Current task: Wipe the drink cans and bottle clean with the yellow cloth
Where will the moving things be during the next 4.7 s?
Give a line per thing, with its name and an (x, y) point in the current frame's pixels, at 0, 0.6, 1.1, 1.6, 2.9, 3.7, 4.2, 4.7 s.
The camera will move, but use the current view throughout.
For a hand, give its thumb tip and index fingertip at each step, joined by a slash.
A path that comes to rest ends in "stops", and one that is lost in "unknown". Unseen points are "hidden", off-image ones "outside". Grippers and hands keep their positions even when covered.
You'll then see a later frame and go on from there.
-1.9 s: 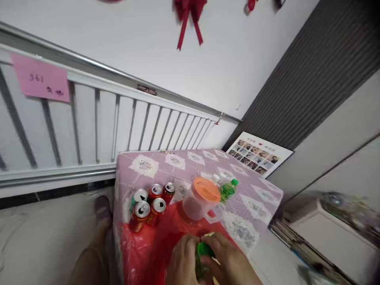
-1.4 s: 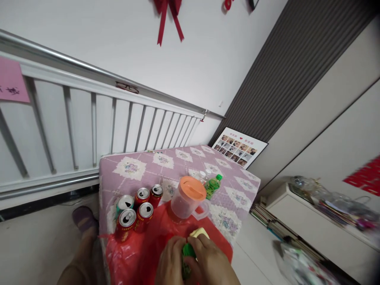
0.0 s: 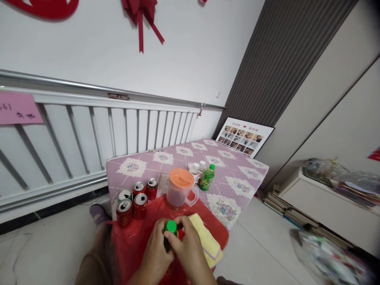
yellow cloth: (206, 239) (206, 239) (206, 239) (206, 239) (207, 233) (182, 248) (180, 248) (175, 249)
left hand: (171, 239)/(171, 224) (171, 239)/(171, 223) (170, 239)/(171, 222) (171, 236)/(171, 222) (173, 243)/(169, 222) (172, 246)/(170, 221) (166, 252)/(170, 217) unknown
right hand: (171, 233)/(173, 227) (170, 235)/(170, 224) (171, 233)/(168, 220) (171, 231)/(168, 219) (208, 229)/(210, 214) (182, 238)/(180, 221) (180, 240)/(181, 221) (175, 248)/(183, 220)

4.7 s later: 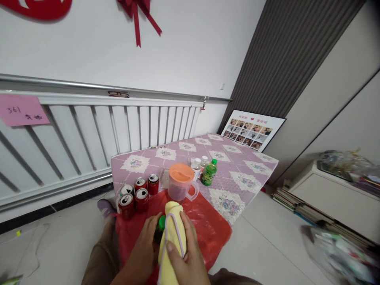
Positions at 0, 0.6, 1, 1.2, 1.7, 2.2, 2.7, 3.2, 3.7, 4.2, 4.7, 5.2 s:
green-capped drink bottle: (164, 230) (162, 231) (159, 228) (163, 230) (159, 226) (161, 230) (159, 230) (160, 226) (160, 227) (161, 227) (161, 222) (163, 228)
yellow cloth: (172, 241) (174, 246) (168, 241) (174, 246) (168, 241) (172, 248) (172, 239) (172, 240) (167, 234) (174, 235) (167, 230) (175, 241)
right hand: (172, 240)/(181, 214) (174, 239)/(179, 219) (169, 238)/(179, 215) (174, 238)/(179, 220) (169, 242)/(179, 215) (173, 239)/(177, 221) (174, 238)/(179, 216) (172, 230)/(179, 215) (163, 236)/(179, 212) (175, 225)/(177, 215) (164, 235)/(176, 208) (175, 227)/(178, 215)

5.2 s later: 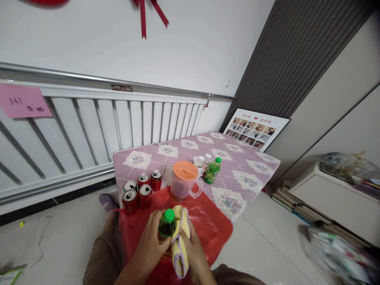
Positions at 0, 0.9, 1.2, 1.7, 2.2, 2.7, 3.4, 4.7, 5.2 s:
yellow cloth: (180, 238) (177, 240) (175, 249) (177, 240) (176, 249) (173, 248) (174, 246) (176, 254) (174, 238)
left hand: (165, 235)/(165, 212) (162, 237)/(167, 211) (160, 238)/(166, 211) (167, 230)/(164, 206) (160, 227)/(162, 207) (161, 230)/(160, 207) (157, 231)/(161, 210) stops
right hand: (180, 225)/(183, 213) (179, 237)/(179, 214) (177, 241)/(176, 218) (180, 239)/(179, 215) (178, 246)/(176, 220) (174, 244)/(172, 219) (175, 242)/(173, 217) (177, 247)/(173, 222) (177, 236)/(174, 213)

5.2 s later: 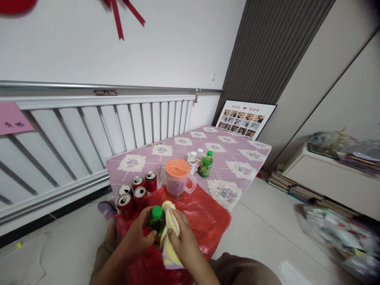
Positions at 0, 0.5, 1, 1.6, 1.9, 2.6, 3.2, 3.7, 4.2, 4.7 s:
yellow cloth: (170, 235) (171, 242) (169, 226) (171, 242) (169, 236) (168, 232) (171, 250) (169, 243) (171, 243) (170, 239)
right hand: (173, 233)/(169, 211) (175, 241)/(172, 218) (174, 225)/(164, 205) (175, 238)/(170, 215) (173, 235)/(169, 212) (173, 235)/(165, 211) (175, 247)/(171, 224) (172, 237)/(169, 215) (174, 240)/(172, 218) (175, 236)/(168, 214)

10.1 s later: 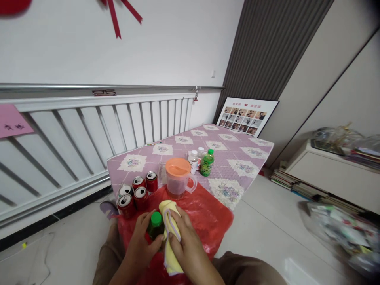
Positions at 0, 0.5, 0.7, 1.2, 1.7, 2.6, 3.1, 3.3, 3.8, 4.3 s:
yellow cloth: (170, 236) (173, 248) (173, 243) (173, 243) (161, 212) (159, 212) (170, 230) (170, 233) (166, 217) (171, 232)
right hand: (175, 235)/(169, 211) (174, 244)/(169, 221) (176, 239)/(170, 216) (175, 237)/(168, 215) (169, 227)/(156, 214) (167, 223)/(153, 210) (178, 242)/(164, 221) (181, 258)/(163, 236) (175, 226)/(161, 212) (178, 240)/(169, 218)

